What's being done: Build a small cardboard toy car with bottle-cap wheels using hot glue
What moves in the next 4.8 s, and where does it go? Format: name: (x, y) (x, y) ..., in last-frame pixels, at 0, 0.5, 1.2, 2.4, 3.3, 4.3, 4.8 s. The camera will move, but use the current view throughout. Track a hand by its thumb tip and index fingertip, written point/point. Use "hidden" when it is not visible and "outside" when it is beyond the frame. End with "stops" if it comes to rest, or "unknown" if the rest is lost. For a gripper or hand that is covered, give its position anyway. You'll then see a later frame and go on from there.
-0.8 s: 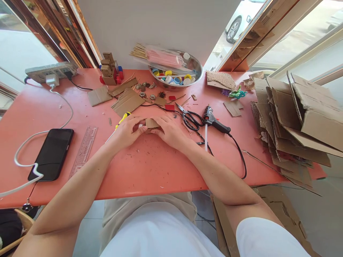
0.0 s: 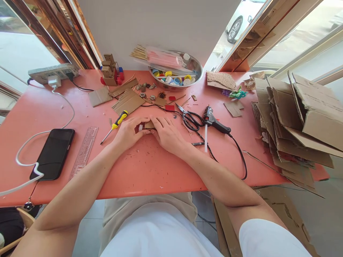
black hot glue gun: (210, 119) (210, 119) (210, 119) (210, 119) (210, 119) (209, 117) (203, 106)
right hand: (150, 129)/(145, 117) (152, 128)/(144, 117) (151, 128)/(144, 117) (154, 128)/(142, 118) (151, 128)/(146, 119) (211, 125)/(210, 122) (193, 119)/(195, 118)

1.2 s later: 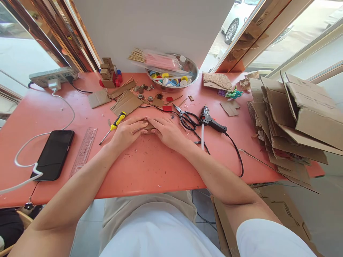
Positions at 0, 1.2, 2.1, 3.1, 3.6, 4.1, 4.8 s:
black hot glue gun: (206, 118) (206, 118) (206, 118) (205, 117) (197, 106) (180, 115) (177, 112)
left hand: (145, 129)/(148, 126) (145, 127)/(147, 125) (145, 128)/(145, 126) (144, 130)/(144, 118) (146, 126)/(146, 117) (145, 121)/(147, 120) (144, 120)/(145, 120)
right hand: (149, 128)/(142, 118) (152, 128)/(140, 119) (149, 129)/(144, 120) (208, 125)/(207, 122) (188, 118)/(191, 118) (173, 124)/(179, 132) (169, 121)/(175, 131)

